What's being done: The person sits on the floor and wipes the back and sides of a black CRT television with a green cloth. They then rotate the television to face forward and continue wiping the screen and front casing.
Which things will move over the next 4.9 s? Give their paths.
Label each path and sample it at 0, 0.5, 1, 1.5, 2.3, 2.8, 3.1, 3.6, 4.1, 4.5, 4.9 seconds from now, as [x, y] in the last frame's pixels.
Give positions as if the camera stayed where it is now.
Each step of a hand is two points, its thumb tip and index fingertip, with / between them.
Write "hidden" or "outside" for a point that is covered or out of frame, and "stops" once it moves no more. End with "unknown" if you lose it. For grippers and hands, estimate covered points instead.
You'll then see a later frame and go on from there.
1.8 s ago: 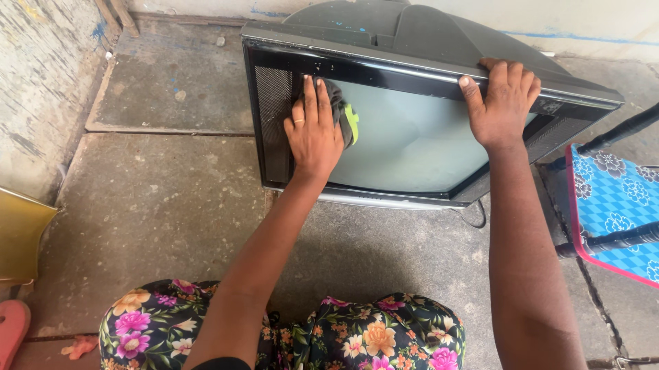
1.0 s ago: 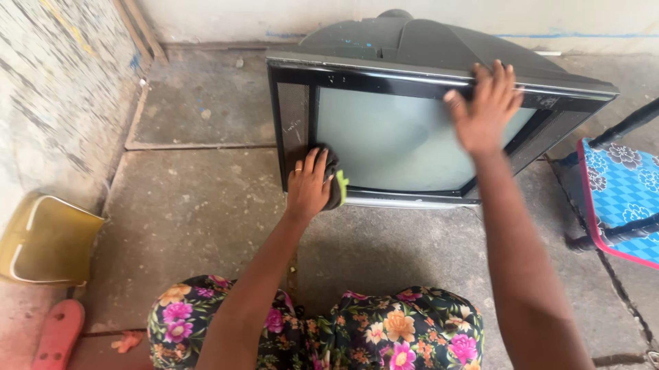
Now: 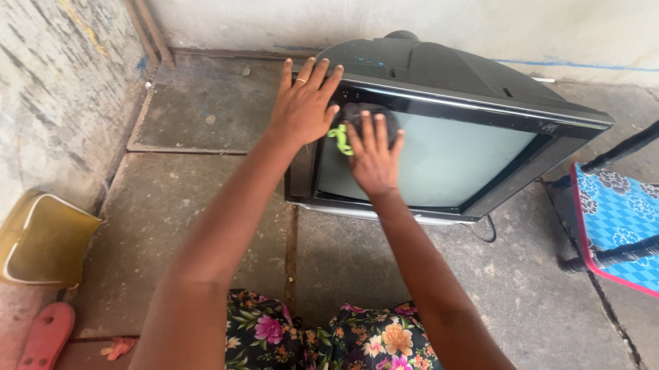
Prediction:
dark cloth with green trim: [364, 127] [495, 149] [449, 151] [368, 187] [382, 181] [386, 176] [382, 186] [381, 189] [384, 157] [384, 97] [412, 112]
left hand: [340, 104]/[339, 66] [346, 69]/[330, 66] [354, 67]/[337, 66] [352, 65]/[336, 65] [350, 67]/[334, 67] [348, 65]/[332, 66] [347, 64]/[331, 65] [349, 62]/[335, 60] [345, 62]/[331, 64] stops
right hand: [353, 156]/[349, 126] [471, 154]/[505, 138] [436, 160]/[458, 149] [375, 207]/[354, 187] [379, 197]/[371, 176] [381, 190]/[377, 174] [378, 204]/[369, 185] [379, 205]/[370, 187] [418, 146]/[414, 133] [390, 88]/[401, 69] [394, 115]/[410, 95]

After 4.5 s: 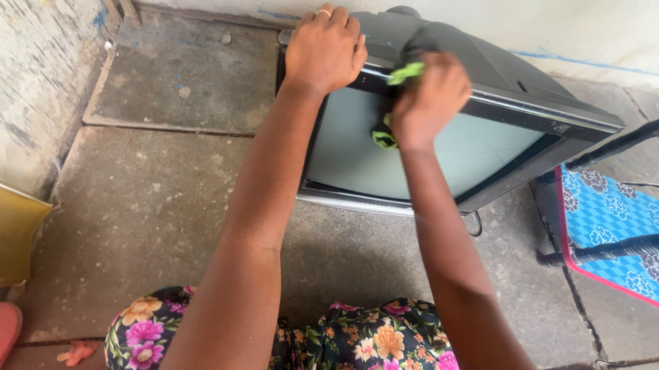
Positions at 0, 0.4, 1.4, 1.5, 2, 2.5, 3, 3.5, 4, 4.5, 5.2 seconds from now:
dark cloth with green trim: [406, 82] [433, 101] [357, 173] [351, 176] [373, 65] [346, 76] [325, 134] [319, 122] [306, 176] [312, 137] [350, 78]
left hand: [361, 39]/[343, 36] [359, 36]/[343, 34] [348, 188]/[375, 186] [330, 179]/[357, 171] [316, 64]/[314, 29] [325, 61]/[318, 47] [304, 94]/[322, 33] [334, 71]/[320, 32] [333, 76]/[321, 36] [327, 73]/[316, 40] [331, 60]/[314, 39]
right hand: [414, 72]/[430, 50] [412, 104]/[432, 81] [368, 178]/[377, 163] [353, 186]/[369, 160] [367, 95]/[374, 42] [306, 114]/[315, 86] [311, 157]/[294, 137] [302, 127]/[291, 106] [302, 188]/[283, 175] [312, 156]/[290, 136] [330, 113]/[338, 59]

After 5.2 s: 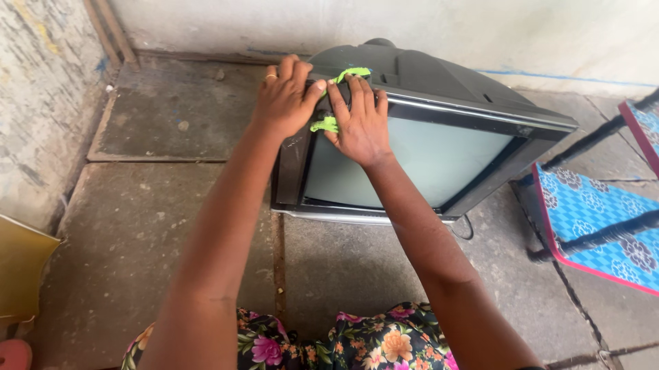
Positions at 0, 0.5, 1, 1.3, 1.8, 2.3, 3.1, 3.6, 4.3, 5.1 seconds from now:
dark cloth with green trim: [343, 98] [408, 106] [478, 114] [518, 117] [542, 125] [505, 164] [440, 208] [391, 207] [491, 143] [472, 139]
left hand: [324, 83]/[308, 66] [322, 83]/[304, 67] [324, 82]/[304, 71] [329, 61]/[301, 63] [319, 59]/[306, 65] [318, 59]/[306, 64] [319, 60]/[306, 69] [322, 55]/[309, 61] [322, 60]/[306, 70] [326, 55]/[308, 63]
right hand: [326, 130]/[332, 81] [384, 130]/[404, 87] [453, 129]/[479, 97] [497, 137]/[519, 99] [524, 134]/[559, 108] [490, 165]/[533, 161] [440, 204]/[467, 207] [389, 205]/[420, 203] [482, 143]/[530, 134] [460, 137]/[502, 127]

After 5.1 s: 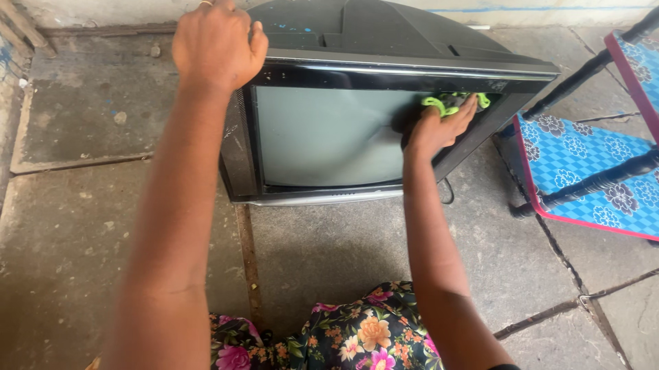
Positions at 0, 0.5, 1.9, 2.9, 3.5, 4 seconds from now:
dark cloth with green trim: [445, 109] [310, 117] [308, 123] [464, 118] [497, 101] [319, 92]
left hand: [256, 26]/[236, 39] [258, 26]/[240, 38] [261, 27]/[242, 40] [250, 26]/[235, 40] [251, 26]/[235, 37] [243, 19]/[238, 30]
right hand: [431, 108]/[477, 92] [293, 136]/[317, 93] [297, 145]/[282, 99] [445, 136]/[493, 99] [492, 109]/[517, 84] [315, 95]/[316, 47]

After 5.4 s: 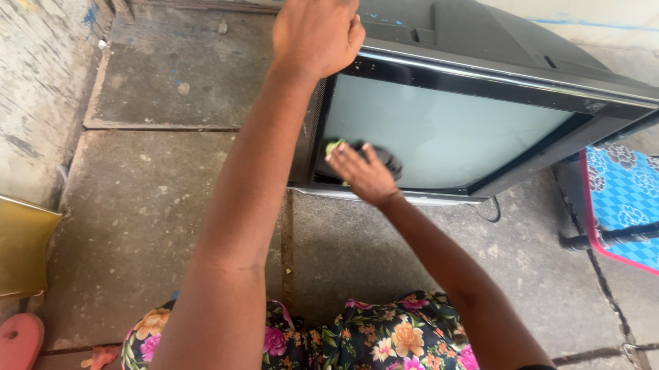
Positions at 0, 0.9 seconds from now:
dark cloth with green trim: [366, 161] [388, 183]
right hand: [350, 179]/[329, 157] [375, 194]/[358, 178]

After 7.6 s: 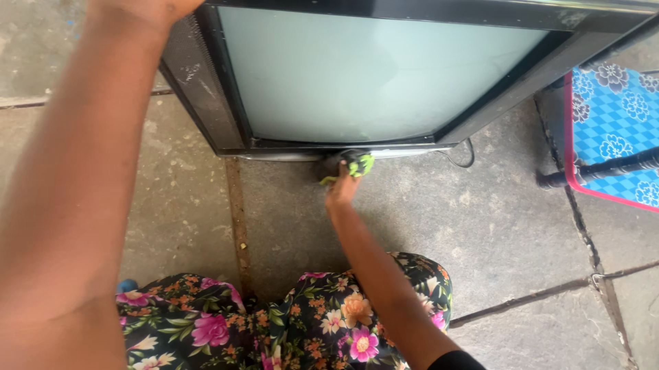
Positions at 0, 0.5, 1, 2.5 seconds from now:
dark cloth with green trim: [345, 166] [259, 171] [252, 108] [245, 25]
right hand: [342, 162]/[354, 160] [254, 169]/[269, 161] [255, 108]/[282, 83] outside

